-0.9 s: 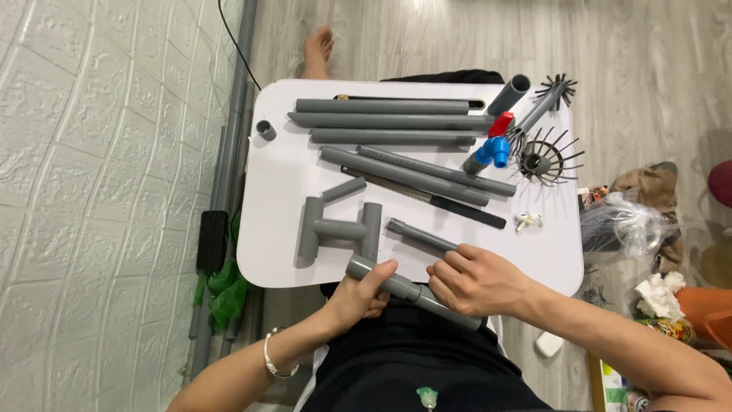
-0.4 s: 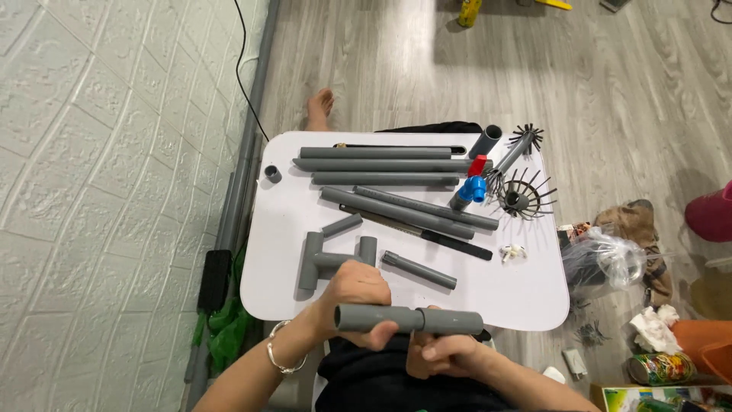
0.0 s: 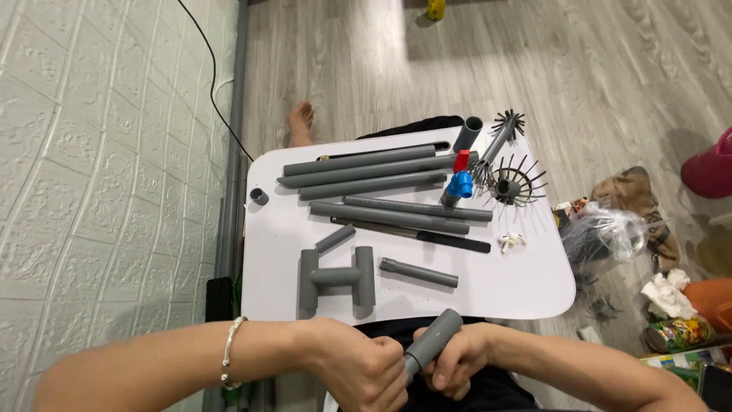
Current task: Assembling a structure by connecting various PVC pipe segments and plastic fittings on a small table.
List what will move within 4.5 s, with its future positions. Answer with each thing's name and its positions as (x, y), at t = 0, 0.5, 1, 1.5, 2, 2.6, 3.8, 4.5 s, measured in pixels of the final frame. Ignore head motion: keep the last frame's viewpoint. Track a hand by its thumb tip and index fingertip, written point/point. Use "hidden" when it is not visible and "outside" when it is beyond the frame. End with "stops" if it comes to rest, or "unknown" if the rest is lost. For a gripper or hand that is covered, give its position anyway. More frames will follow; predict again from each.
gray PVC pipe and fitting assembly: (416, 355) (388, 365) (379, 331) (402, 340) (441, 384) (406, 374) (392, 379) (386, 261)
left hand: (399, 384)/(382, 375) (367, 375)/(360, 356) (348, 304)/(356, 320) (373, 325)/(351, 354) (404, 402)/(399, 390) (398, 366)/(383, 367) (408, 381)/(379, 356) (393, 233)/(368, 266)
right hand: (443, 383)/(458, 359) (410, 381)/(429, 386) (407, 318)/(416, 316) (420, 324)/(436, 325) (451, 404)/(444, 408) (418, 386)/(423, 377) (422, 376)/(434, 375) (413, 251)/(412, 253)

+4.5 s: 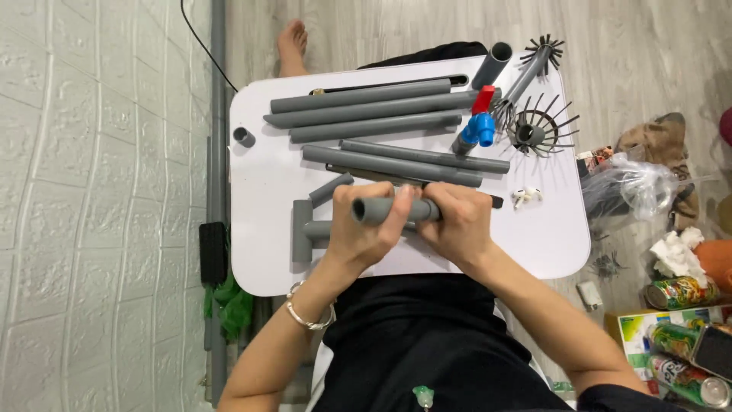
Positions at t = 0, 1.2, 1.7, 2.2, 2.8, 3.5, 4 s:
gray PVC pipe and fitting assembly: (397, 211) (395, 347) (379, 333) (362, 320) (353, 238) (386, 241) (391, 286)
left hand: (408, 181)/(376, 220) (366, 391)/(435, 403) unknown
right hand: (428, 196)/(427, 199) (449, 337)/(453, 324) (426, 350)/(423, 337) (402, 334)/(387, 313) (408, 230)/(425, 220) (410, 262)/(393, 237) (377, 330)/(401, 330)

